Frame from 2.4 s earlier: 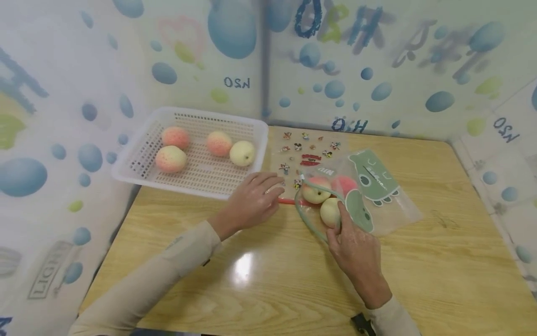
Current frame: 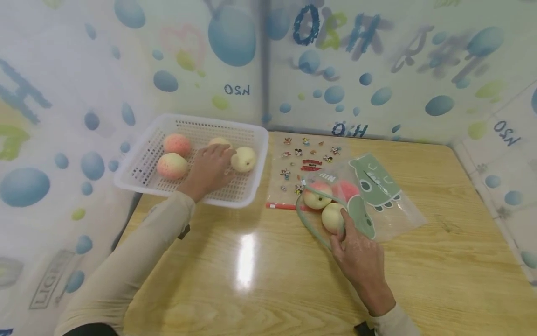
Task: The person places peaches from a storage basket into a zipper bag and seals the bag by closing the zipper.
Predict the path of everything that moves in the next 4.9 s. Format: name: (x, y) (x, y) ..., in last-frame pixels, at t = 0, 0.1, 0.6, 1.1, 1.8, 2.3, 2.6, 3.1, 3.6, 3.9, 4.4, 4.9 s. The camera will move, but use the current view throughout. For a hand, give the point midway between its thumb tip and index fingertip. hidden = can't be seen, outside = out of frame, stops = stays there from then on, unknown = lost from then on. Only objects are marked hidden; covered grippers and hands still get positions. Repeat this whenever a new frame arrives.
yellow-pink peach: (243, 160) (243, 160) (244, 161) (241, 166) (239, 172) (270, 184) (289, 197) (307, 217) (313, 222) (318, 222) (326, 223) (325, 223)
left hand: (230, 163) (230, 162) (236, 160) (236, 163) (239, 171) (266, 187) (283, 200) (302, 219) (309, 223) (313, 224) (318, 227) (326, 217)

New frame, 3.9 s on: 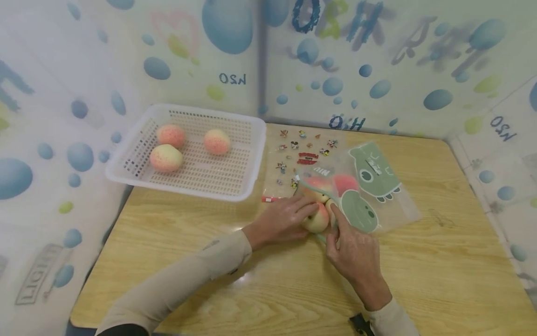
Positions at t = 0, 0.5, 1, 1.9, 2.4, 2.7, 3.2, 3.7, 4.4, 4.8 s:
yellow-pink peach: (171, 136) (171, 136) (171, 136) (171, 136) (171, 136) (171, 136) (171, 136) (171, 136) (179, 142) (183, 142)
left hand: (310, 219) (314, 222) (323, 211) (300, 206) (270, 177) (252, 167) (229, 155) (202, 141) (175, 137) (179, 142)

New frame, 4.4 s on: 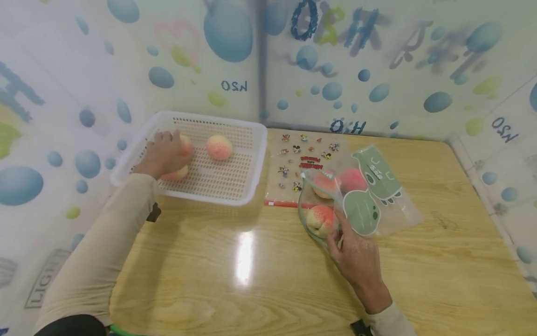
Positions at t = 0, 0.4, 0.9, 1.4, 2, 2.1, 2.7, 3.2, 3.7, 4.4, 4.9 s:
yellow-pink peach: (182, 147) (185, 148) (191, 153) (195, 158) (201, 167) (203, 168) (219, 173) (231, 170) (244, 169) (279, 191) (295, 198)
left hand: (178, 143) (183, 148) (188, 154) (190, 156) (199, 164) (201, 165) (217, 172) (227, 171) (241, 172) (276, 194) (290, 201)

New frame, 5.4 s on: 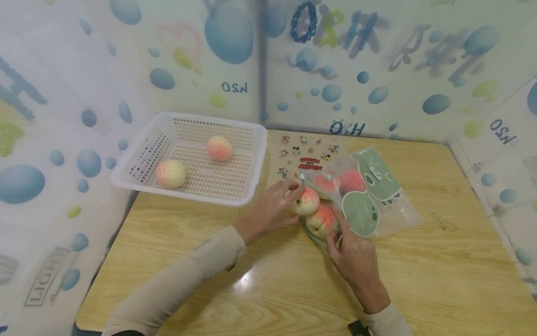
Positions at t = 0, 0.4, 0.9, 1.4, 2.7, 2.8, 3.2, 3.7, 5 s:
yellow-pink peach: (321, 222) (321, 222) (321, 222) (321, 222) (321, 222) (321, 222) (321, 222) (321, 222) (357, 216)
yellow-pink peach: (305, 202) (312, 200) (318, 199) (329, 200) (319, 195) (319, 195) (319, 195) (319, 195) (324, 206)
left hand: (298, 202) (303, 201) (307, 203) (316, 207) (304, 216) (302, 212) (300, 194) (296, 181) (307, 195)
right hand: (329, 222) (330, 222) (330, 221) (331, 222) (334, 222) (335, 222) (334, 224) (330, 231) (352, 219)

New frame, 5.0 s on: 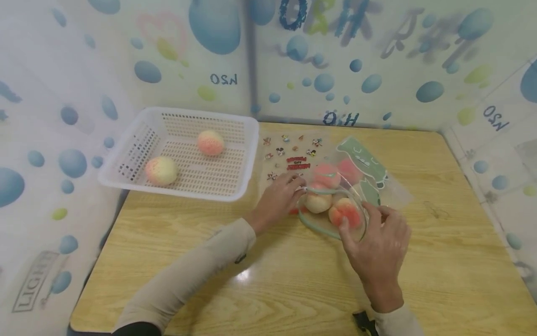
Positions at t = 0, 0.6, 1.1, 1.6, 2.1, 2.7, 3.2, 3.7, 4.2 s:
clear zipper bag with green dinosaur print: (351, 189) (352, 189) (353, 190) (355, 188) (361, 184) (359, 182) stops
yellow-pink peach: (346, 215) (351, 217) (350, 216) (357, 224) hidden hidden hidden hidden hidden
yellow-pink peach: (317, 200) hidden hidden hidden hidden hidden hidden (347, 191) (345, 193)
left hand: (301, 189) (298, 186) (295, 187) (298, 178) (310, 168) (313, 166) (334, 193) (330, 194) (326, 193)
right hand: (346, 213) (299, 191) (301, 189) (313, 187) (333, 193) (344, 195) (334, 197) (333, 201) (333, 203)

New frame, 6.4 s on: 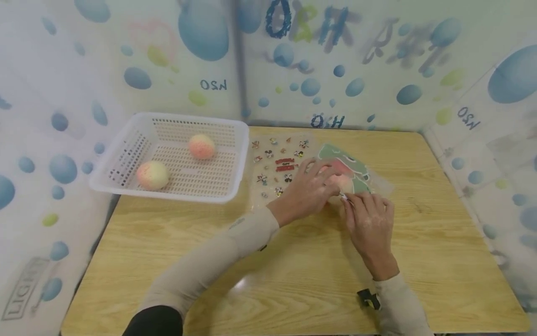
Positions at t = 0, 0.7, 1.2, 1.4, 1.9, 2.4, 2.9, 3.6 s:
yellow-pink peach: hidden (361, 193) (355, 197) (355, 200) (354, 202) stops
left hand: (332, 189) (343, 168) (346, 174) (347, 179) (341, 180) (338, 183) stops
right hand: (342, 197) (365, 175) (355, 179) (354, 183) (355, 188) (352, 192) (351, 196) (356, 197)

